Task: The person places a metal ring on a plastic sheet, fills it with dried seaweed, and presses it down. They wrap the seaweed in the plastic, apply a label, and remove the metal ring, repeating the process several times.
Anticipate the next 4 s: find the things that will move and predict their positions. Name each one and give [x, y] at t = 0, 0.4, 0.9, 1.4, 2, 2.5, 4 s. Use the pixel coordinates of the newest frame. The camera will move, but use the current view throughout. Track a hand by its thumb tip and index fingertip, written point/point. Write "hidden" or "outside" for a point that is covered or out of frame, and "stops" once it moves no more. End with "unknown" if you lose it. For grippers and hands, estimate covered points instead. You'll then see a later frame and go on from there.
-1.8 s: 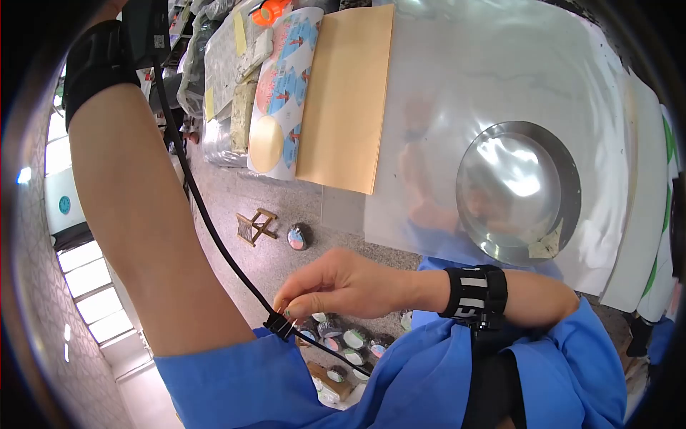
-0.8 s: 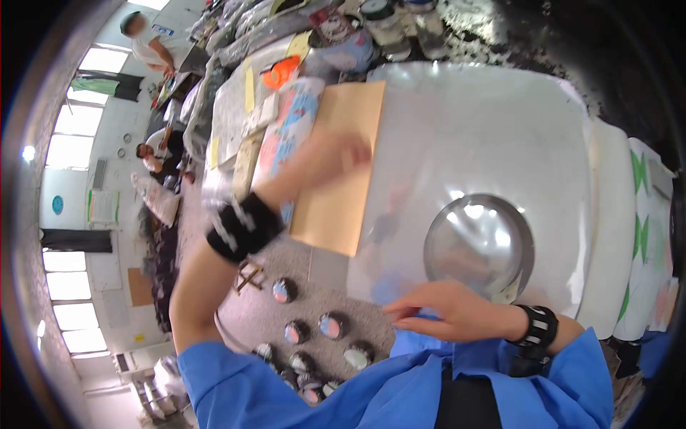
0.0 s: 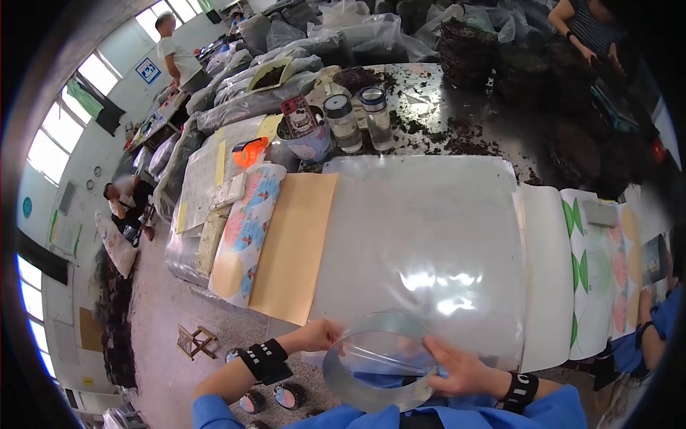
metal ring mold: [381, 361] [421, 248] [424, 241] stops
clear plastic sheet: [420, 263] [421, 260] [432, 247] [424, 244] stops
round dried seaweed cake: [579, 161] [579, 161] [579, 161] [579, 161] [530, 119] [530, 127] [510, 139]
left hand: [341, 347]/[340, 343] [350, 353]/[350, 349] [428, 275]/[418, 232] [433, 273]/[423, 225] [427, 274]/[421, 229] [430, 273]/[422, 237] [404, 270]/[410, 201]
right hand: [430, 387]/[425, 370] [430, 308]/[444, 281] [546, 315]/[546, 305] [550, 154]/[548, 156] [543, 151]/[542, 152] [548, 162]/[549, 157] [447, 254]/[433, 202]

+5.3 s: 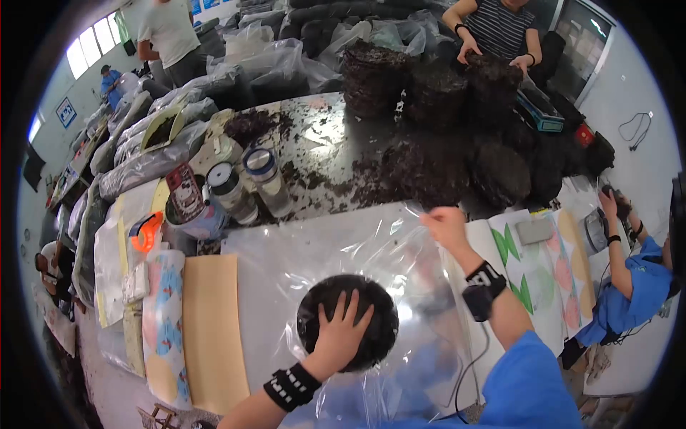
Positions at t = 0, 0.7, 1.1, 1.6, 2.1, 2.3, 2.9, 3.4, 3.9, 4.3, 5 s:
clear plastic sheet: [347, 316] [357, 302] [357, 302] [357, 302] [357, 302] [357, 302] [346, 318] [342, 336] stops
thin dried seaweed layer: [347, 323] [336, 325] [336, 325] [336, 325] [336, 325] [336, 325] [336, 325] [336, 325] [336, 325] [336, 325] [338, 337]
round dried seaweed cake: [426, 172] [428, 173] [419, 176] [435, 106] [370, 307] [377, 303] [402, 293] [405, 290] [411, 283] [410, 289] [424, 285]
left hand: [355, 332]/[372, 307] [364, 177]/[338, 157] [394, 161]/[371, 151] [420, 89]/[398, 68] [339, 324]/[318, 315] [337, 337]/[305, 320] [271, 292]/[276, 305] [345, 347]/[340, 328] [317, 336]/[304, 328] [322, 355]/[326, 339] [358, 358]/[356, 344]
right hand: [420, 216]/[428, 228] [439, 183]/[456, 174] [432, 179]/[445, 170] [471, 101]/[471, 93] [400, 304]/[410, 272] [411, 297]/[424, 268] [426, 293]/[441, 264] [431, 293]/[447, 266] [449, 284]/[452, 262] [444, 288]/[448, 267] [463, 291]/[471, 262]

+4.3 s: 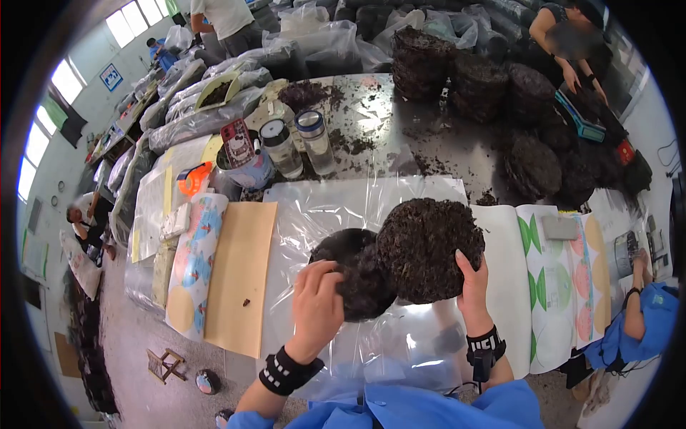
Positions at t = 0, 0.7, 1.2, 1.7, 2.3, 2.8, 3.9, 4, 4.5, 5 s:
thin dried seaweed layer: [350, 276] [356, 291] [357, 292] [359, 288] hidden hidden hidden hidden hidden hidden
round dried seaweed cake: [429, 250] [440, 244] [452, 252] [443, 243] [349, 281] [351, 286] [363, 287] stops
left hand: [336, 291]/[342, 275] [369, 310]/[370, 296] [368, 265]/[374, 259] [363, 303]/[372, 286] [290, 278]/[295, 256] [313, 292]/[300, 260] [336, 288]/[310, 247] [363, 335]/[375, 275] [363, 333]/[383, 278] [377, 217]/[366, 211]
right hand: [459, 252]/[467, 236] [475, 253]/[486, 231] [481, 265]/[495, 243] [457, 272]/[503, 239] [399, 254]/[407, 237] [389, 276]/[399, 253] [340, 326]/[329, 276] [339, 326]/[330, 276] [344, 328]/[331, 294] [341, 314]/[336, 275]

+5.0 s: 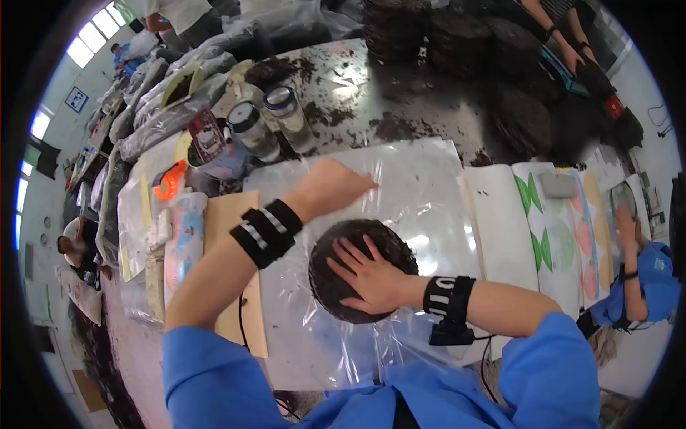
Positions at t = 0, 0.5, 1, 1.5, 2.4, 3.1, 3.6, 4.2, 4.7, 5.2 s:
clear plastic sheet: [359, 268] [363, 265] [367, 273] [359, 265] [392, 238] [386, 232] [363, 251] [362, 257] stops
round dried seaweed cake: [362, 270] [363, 261] [360, 259] [362, 260] [366, 255] [363, 256] [363, 255] [362, 259] stops
left hand: [368, 192]/[354, 187] [291, 255]/[289, 261] [403, 368]/[416, 356] [285, 322]/[262, 289] [363, 280]/[356, 262] [377, 270]/[360, 246] [365, 260]/[358, 234] [384, 285]/[374, 238] [378, 275]/[378, 239] unknown
right hand: [344, 302]/[332, 260] [340, 291]/[335, 245] [340, 288]/[334, 246] [338, 288]/[333, 245] [412, 295]/[434, 237] [424, 223]/[432, 198] [341, 277]/[353, 254] [377, 267]/[380, 258] [477, 231]/[479, 227] [540, 255]/[547, 252]

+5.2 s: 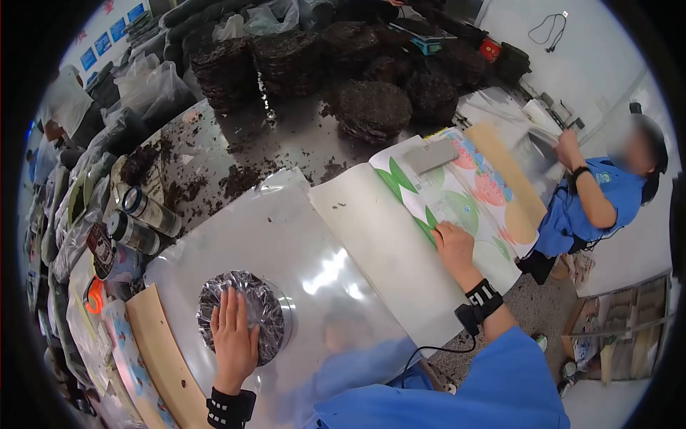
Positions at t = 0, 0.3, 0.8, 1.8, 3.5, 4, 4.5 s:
round green label: [456, 213] [456, 217] [399, 246] [225, 318] hidden hidden hidden
right hand: [433, 235]/[440, 229] [435, 236]/[442, 230] [499, 213]/[506, 196] [226, 347]/[203, 314] [319, 284]/[308, 290] [321, 296]/[309, 303] [229, 362]/[199, 328]

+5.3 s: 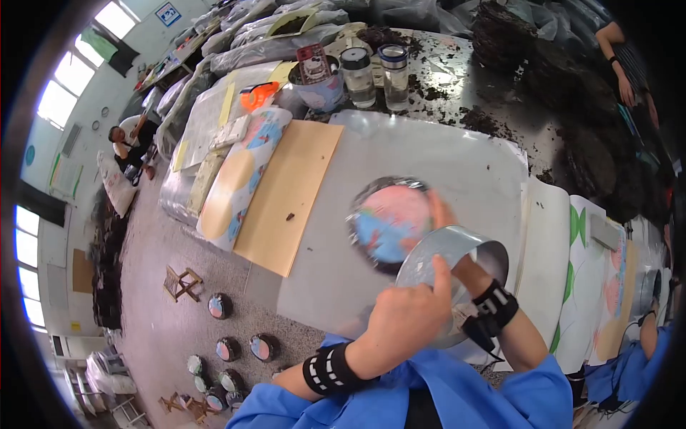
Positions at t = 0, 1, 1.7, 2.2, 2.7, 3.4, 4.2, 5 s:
metal ring mold: [452, 281] [361, 326] [428, 210] stops
clear plastic sheet: [413, 220] [428, 229] [443, 218] [439, 205] [416, 220] [416, 220] [416, 220] [419, 211]
round dried seaweed cake: [587, 166] [587, 166] [587, 166] [592, 157] [486, 97] [458, 90] stops
thin dried seaweed layer: hidden hidden hidden hidden hidden [454, 108] [422, 216] [423, 222]
left hand: [422, 299]/[434, 259] [324, 289]/[323, 289] [371, 285]/[381, 251] [438, 237]/[434, 193] [436, 239]/[432, 199] [415, 217]/[412, 173] [396, 246]/[411, 183] [406, 245]/[449, 211]
right hand: [403, 244]/[416, 206] [397, 372]/[409, 358] [448, 384]/[449, 371] [594, 168]/[611, 158] [474, 94]/[493, 88] [467, 142]/[455, 112] [441, 250]/[439, 190] [396, 156]/[410, 135]

